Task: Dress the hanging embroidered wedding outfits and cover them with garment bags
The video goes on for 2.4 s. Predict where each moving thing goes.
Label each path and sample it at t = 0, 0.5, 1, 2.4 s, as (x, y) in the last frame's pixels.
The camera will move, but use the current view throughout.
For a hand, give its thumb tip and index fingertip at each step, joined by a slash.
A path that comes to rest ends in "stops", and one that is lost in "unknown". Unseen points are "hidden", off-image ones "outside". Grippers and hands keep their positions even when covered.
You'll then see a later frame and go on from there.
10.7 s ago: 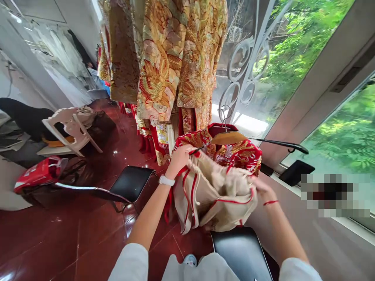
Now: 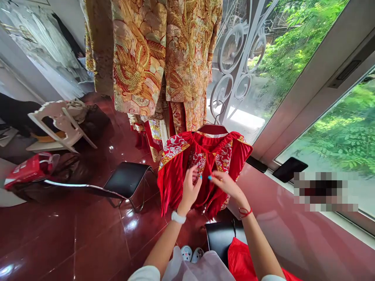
left hand: (199, 179)/(198, 168) (208, 160)/(206, 156) (206, 154)/(201, 159) (185, 145)/(191, 135)
right hand: (208, 179)/(210, 184) (217, 183)/(213, 182) (208, 151)/(209, 155) (242, 137)/(237, 131)

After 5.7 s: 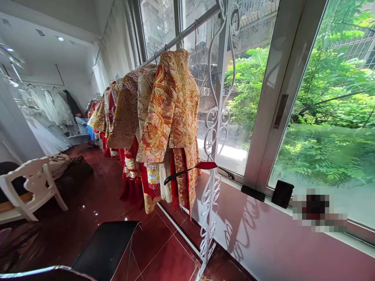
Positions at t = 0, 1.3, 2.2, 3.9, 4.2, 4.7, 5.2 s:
red embroidered pleated skirt: hidden outside (227, 247) (205, 225) (201, 224) (212, 220) (225, 231)

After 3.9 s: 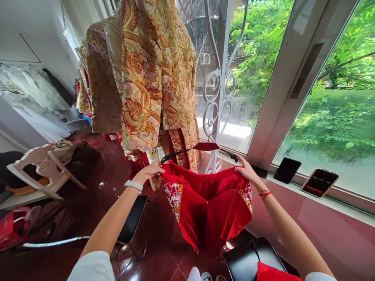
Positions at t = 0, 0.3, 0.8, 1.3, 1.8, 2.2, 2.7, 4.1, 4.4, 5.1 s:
red embroidered pleated skirt: (207, 205) (203, 202) (214, 200) (227, 209) (230, 197) (219, 192) (212, 192) (212, 184) (210, 185) (207, 187)
right hand: (236, 167)/(234, 154) (234, 166)/(232, 159) (248, 171)/(246, 160) (256, 173)/(258, 157) (258, 139)/(255, 126) (241, 139)/(234, 133) (228, 180)/(221, 171) (207, 194)/(207, 193) unknown

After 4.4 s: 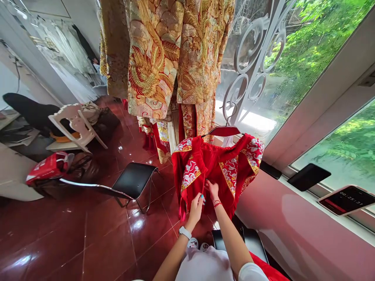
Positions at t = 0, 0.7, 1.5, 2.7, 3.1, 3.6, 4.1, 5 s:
left hand: (202, 196)/(204, 199) (205, 204)/(205, 197) (202, 203)/(204, 200) (205, 194)/(209, 193) (211, 170)/(216, 170) (200, 174)/(202, 170) (209, 189)/(211, 190) (204, 123)/(202, 127)

